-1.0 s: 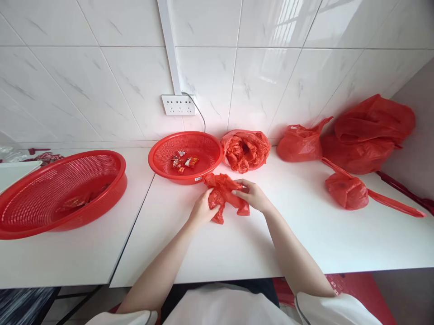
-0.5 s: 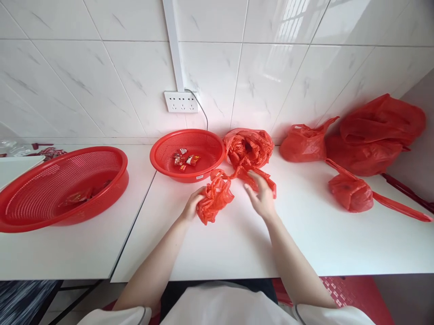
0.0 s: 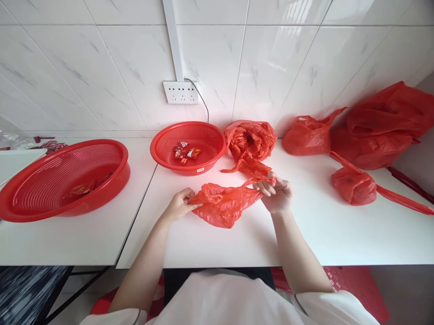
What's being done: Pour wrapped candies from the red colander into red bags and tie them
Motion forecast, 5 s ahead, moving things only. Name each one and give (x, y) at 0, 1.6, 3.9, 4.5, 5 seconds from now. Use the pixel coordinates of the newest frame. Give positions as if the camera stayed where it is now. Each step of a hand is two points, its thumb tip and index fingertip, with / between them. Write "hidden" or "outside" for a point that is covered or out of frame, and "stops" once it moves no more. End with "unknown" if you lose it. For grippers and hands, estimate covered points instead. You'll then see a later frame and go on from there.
red plastic bag: (224, 204) (202, 208) (193, 198) stops
red colander with white sticker: (188, 147) (188, 147) (186, 146) (175, 125) (227, 143)
red and white candy packet: (183, 145) (183, 145) (183, 145) (183, 145) (195, 155)
left hand: (202, 204)/(198, 198) (180, 200)/(179, 209) (169, 167)/(176, 169) (167, 176)/(175, 169) (201, 189)/(206, 183)
right hand: (278, 178)/(275, 187) (220, 207)/(220, 204) (212, 189)/(205, 180) (211, 180)/(206, 178) (200, 175)/(202, 165)

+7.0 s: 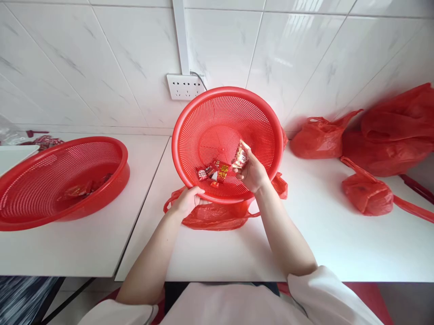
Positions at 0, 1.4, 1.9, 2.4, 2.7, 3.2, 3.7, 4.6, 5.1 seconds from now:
red colander with white sticker: (227, 144) (176, 122) (202, 128) (228, 134) (213, 130) (207, 129) (197, 127) (233, 133) (224, 132)
red and white candy packet: (240, 157) (205, 210) stops
red and yellow candy packet: (220, 172) (220, 172) (222, 163) (228, 163) (234, 158) (233, 155) (220, 200) stops
small red and white candy: (202, 174) (202, 174) (202, 174) (202, 174) (202, 174) (202, 174) (202, 174) (211, 176) (222, 167)
left hand: (205, 190)/(211, 186) (186, 177)/(187, 169) unknown
right hand: (245, 147)/(238, 154) (214, 203)/(214, 197) (224, 171)/(228, 155) (225, 168)/(231, 173) (233, 161)/(229, 161) (232, 164)/(230, 158) (223, 201)/(219, 198) (214, 181)/(208, 172) (224, 163)/(219, 162)

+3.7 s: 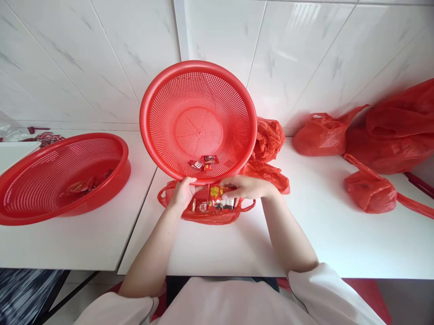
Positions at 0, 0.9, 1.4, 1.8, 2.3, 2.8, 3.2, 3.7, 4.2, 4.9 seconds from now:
red colander with white sticker: (198, 123) (235, 129) (225, 127) (221, 128) (191, 114) (174, 109) (188, 110) (213, 122) (178, 110) (220, 125)
small red and white candy: (197, 165) (212, 172) (223, 164) (229, 169) (225, 187) (194, 191) stops
small red and orange candy: (207, 167) (207, 167) (207, 167) (207, 167) (207, 167) (207, 167) (207, 167) (215, 175) (215, 188) hidden
small dark red candy: (210, 159) (210, 159) (210, 159) (210, 159) (210, 159) (210, 159) (210, 159) (210, 159) (210, 159) (216, 179)
left hand: (197, 178)/(199, 177) (212, 188)/(217, 178) (209, 185)/(215, 177) (206, 184)/(212, 176) (192, 176)/(197, 168) (186, 174)/(187, 164) (193, 177)/(197, 171) (203, 182)/(207, 179) (189, 175)/(191, 169) (204, 183)/(208, 181)
right hand: (224, 197)/(220, 194) (215, 177)/(209, 168) (225, 159)/(220, 158) (226, 160)/(223, 153) (216, 182)/(214, 171) (217, 185)/(214, 179) (225, 172)/(225, 178) (217, 184)/(209, 179) (217, 187)/(216, 187) (215, 192)/(209, 177)

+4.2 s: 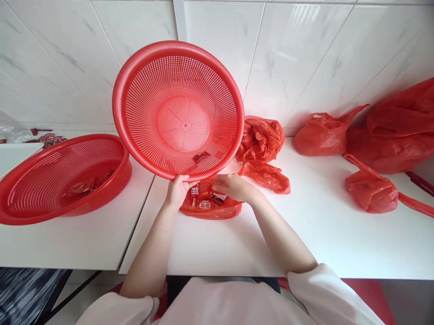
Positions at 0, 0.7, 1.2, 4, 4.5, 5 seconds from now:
red colander with white sticker: (178, 111) (220, 126) (176, 110) (18, 266) (51, 194) (51, 186)
small dark red candy: (201, 157) (215, 179) (222, 185) hidden hidden hidden
left hand: (189, 175)/(191, 169) (204, 184)/(208, 181) (190, 175)/(192, 167) unknown
right hand: (217, 187)/(216, 187) (215, 192)/(209, 177) (221, 191)/(212, 182) (126, 226)/(120, 209) (102, 201)/(110, 186) (182, 180)/(175, 177)

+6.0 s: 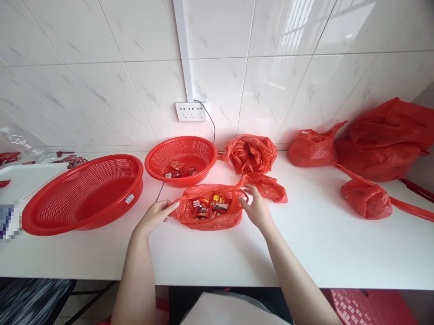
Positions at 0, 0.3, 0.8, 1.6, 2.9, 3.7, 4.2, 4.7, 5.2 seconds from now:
red plastic bag: (209, 209) (210, 207) (213, 189) (215, 190) (221, 198) (218, 188) (212, 190) (221, 195) (219, 191)
left hand: (180, 205)/(177, 210) (176, 202)/(177, 202) (150, 163)/(157, 163) (188, 161)/(175, 142) (224, 180)/(228, 172) (212, 162)/(214, 171) (210, 162)/(209, 171) (208, 171)/(215, 172) (215, 164)/(217, 162)
right hand: (241, 196)/(243, 186) (246, 194)/(246, 199) (266, 149)/(268, 138) (267, 157)/(263, 154) (237, 167)/(234, 171) (227, 164)/(225, 167) (230, 180)/(224, 175) (222, 164)/(216, 159) (226, 161)/(227, 167)

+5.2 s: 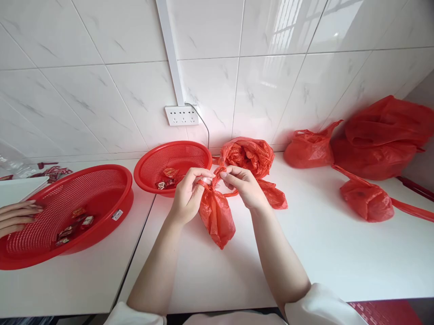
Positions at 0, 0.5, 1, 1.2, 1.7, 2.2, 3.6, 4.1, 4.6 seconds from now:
red plastic bag: (216, 215) (220, 207) (228, 200) (233, 207) (230, 212) (334, 226) (340, 191) stops
red plastic bag: (273, 194) (273, 194) (273, 194) (273, 194) (273, 194) (273, 194) (223, 208) (233, 221) (222, 210)
left hand: (210, 181)/(213, 177) (186, 182)/(191, 173) (170, 184)/(177, 170) (182, 188)/(190, 180) (195, 193)/(196, 184) (199, 192)/(199, 185) (206, 196)/(205, 205) (231, 224)/(214, 221) (213, 189)/(207, 202)
right hand: (222, 174)/(224, 180) (239, 170)/(240, 176) (289, 151)/(288, 175) (272, 155)/(270, 176) (227, 209)/(229, 200) (336, 209)/(329, 208) (259, 193)/(259, 190) (246, 210)/(235, 205) (246, 208)/(241, 209)

